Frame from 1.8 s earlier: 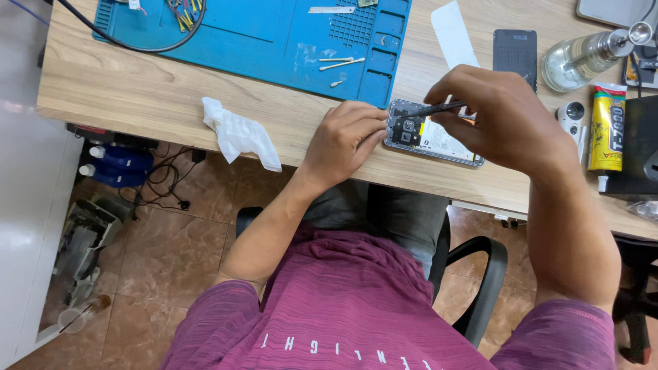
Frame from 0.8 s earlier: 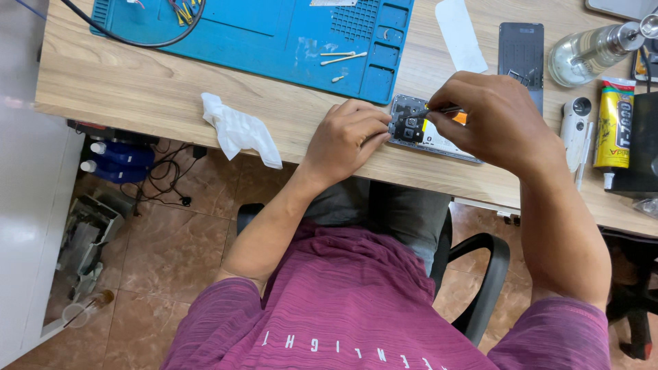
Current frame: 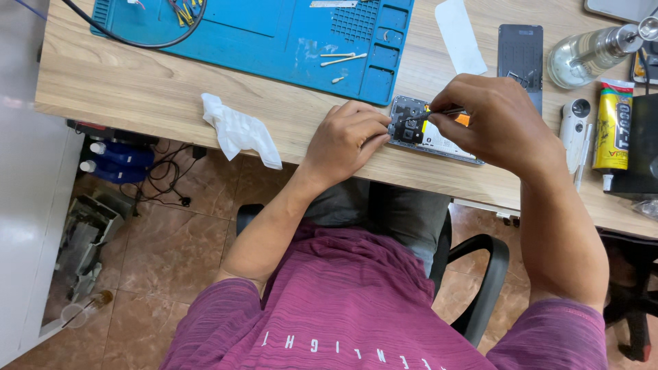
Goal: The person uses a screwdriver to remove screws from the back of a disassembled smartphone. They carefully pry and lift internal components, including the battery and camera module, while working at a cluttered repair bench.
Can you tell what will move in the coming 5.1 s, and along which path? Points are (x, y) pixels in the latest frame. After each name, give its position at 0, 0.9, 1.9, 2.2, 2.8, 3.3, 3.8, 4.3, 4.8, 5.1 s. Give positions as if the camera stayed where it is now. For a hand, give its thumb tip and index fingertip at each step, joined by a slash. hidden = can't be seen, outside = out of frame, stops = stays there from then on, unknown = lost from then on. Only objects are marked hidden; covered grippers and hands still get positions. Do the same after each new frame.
gray precision screwdriver with red cap: (448, 111) (449, 111) (447, 110) (435, 111) (448, 111) (461, 110) (495, 125) (502, 133) (535, 140) (548, 165)
left hand: (389, 136)/(385, 137) (388, 137)/(384, 137) (387, 138)/(383, 138) (387, 138)/(384, 138) (388, 139)/(384, 138) (397, 127)/(398, 123) (399, 113)/(402, 118) (414, 109)/(410, 114) (449, 81)/(447, 85) (521, 80)/(503, 74)
right hand: (436, 117)/(438, 112) (434, 118)/(437, 112) (433, 117)/(436, 110) (418, 124)/(428, 100) (430, 123)/(434, 104) (460, 115)/(464, 111) (491, 126)/(498, 124) (504, 135)/(508, 130) (538, 138)/(546, 136) (548, 164)/(557, 163)

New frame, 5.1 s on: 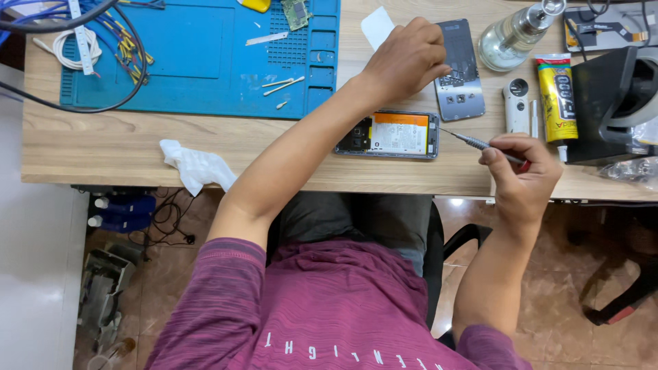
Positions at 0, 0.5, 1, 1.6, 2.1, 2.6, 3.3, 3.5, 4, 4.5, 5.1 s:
gray precision screwdriver with red cap: (485, 147) (496, 155) (487, 156) (481, 154) (480, 155) (480, 155) (477, 155) (478, 155) (473, 153) (392, 134) (363, 129)
left hand: (448, 72)/(432, 69) (443, 57)/(435, 56) (341, 138)/(342, 126) (334, 123)/(341, 128) (335, 125)/(340, 125) (331, 127)/(360, 113) (339, 122)/(358, 125) (345, 121)/(354, 128) (323, 112)/(326, 105) (325, 118)/(328, 115) (332, 126)/(346, 119)
right hand: (485, 145)/(493, 143) (497, 152)/(502, 150) (489, 152)/(496, 151) (483, 153)/(489, 151) (482, 153)/(489, 151) (481, 153)/(488, 151) (479, 156)/(486, 153) (480, 155)/(487, 153) (472, 151)/(480, 149) (388, 135)/(389, 134) (372, 130)/(384, 126)

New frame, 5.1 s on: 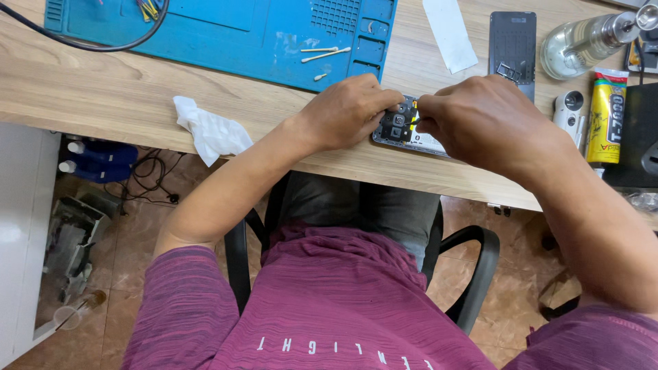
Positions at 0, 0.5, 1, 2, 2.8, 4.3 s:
gray precision screwdriver with red cap: (416, 122) (430, 117) (431, 117) (438, 118) (469, 124) (524, 163)
left hand: (379, 112)/(397, 106) (377, 112)/(396, 108) (377, 112)/(396, 107) (380, 112)/(395, 108) (392, 114)/(411, 101) (416, 115)/(422, 126)
right hand: (427, 125)/(441, 123) (425, 133)/(420, 107) (429, 130)/(426, 98) (429, 130)/(435, 104) (464, 130)/(472, 126) (521, 163)/(532, 161)

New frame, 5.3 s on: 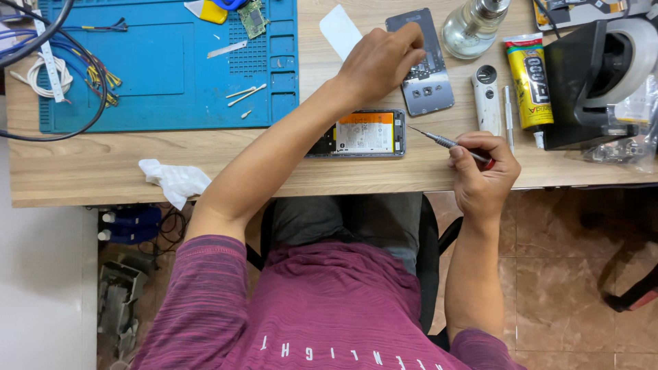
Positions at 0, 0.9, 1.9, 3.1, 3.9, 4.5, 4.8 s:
gray precision screwdriver with red cap: (452, 145) (443, 147) (440, 148) (353, 138) (343, 118) (329, 112) (323, 109)
left hand: (418, 54)/(412, 50) (318, 136)/(317, 138) (322, 131)/(327, 122) (309, 125)/(315, 127) (316, 122)/(305, 121) stops
right hand: (453, 143)/(463, 145) (443, 143)/(453, 145) (440, 145)/(451, 145) (349, 134)/(352, 135) (339, 116)/(343, 119) (330, 110)/(320, 117) (325, 122)/(318, 102)

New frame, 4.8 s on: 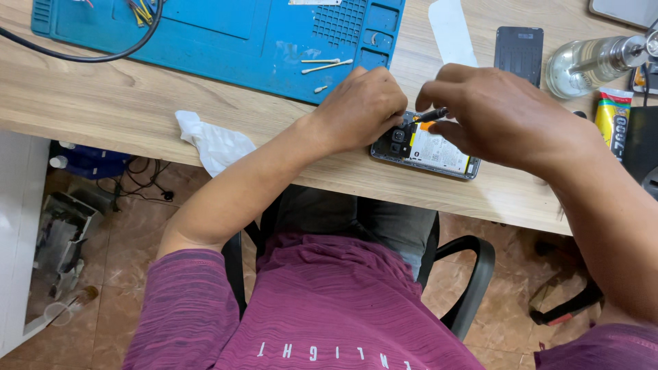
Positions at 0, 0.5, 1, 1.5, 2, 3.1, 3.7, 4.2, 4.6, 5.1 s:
gray precision screwdriver with red cap: (433, 115) (440, 112) (447, 114) (434, 120) (446, 119) (455, 122) stops
left hand: (400, 117)/(386, 118) (400, 116)/(388, 117) (400, 117)/(390, 117) (400, 116)/(391, 116) (400, 115)/(392, 115) (405, 119)/(406, 115) stops
right hand: (432, 131)/(426, 105) (437, 123)/(438, 91) (436, 121)/(443, 100) (437, 123)/(440, 102) (439, 130)/(443, 104) (447, 127)/(456, 124) (448, 123)/(457, 121) stops

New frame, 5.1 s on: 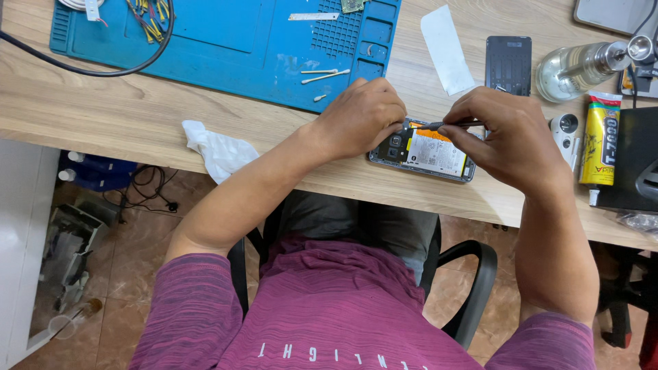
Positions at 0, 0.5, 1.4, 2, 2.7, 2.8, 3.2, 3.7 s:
gray precision screwdriver with red cap: (448, 125) (430, 119) (420, 113) (428, 114) (431, 108) (432, 107) (436, 113) (443, 112)
left hand: (401, 127)/(399, 124) (395, 121)/(389, 120) stops
right hand: (442, 126)/(450, 124) (434, 123)/(438, 120) (420, 115)/(439, 104) (427, 126)/(413, 102) (434, 114)/(422, 90) (425, 121)/(426, 84) (434, 123)/(425, 98) (437, 119)/(441, 102)

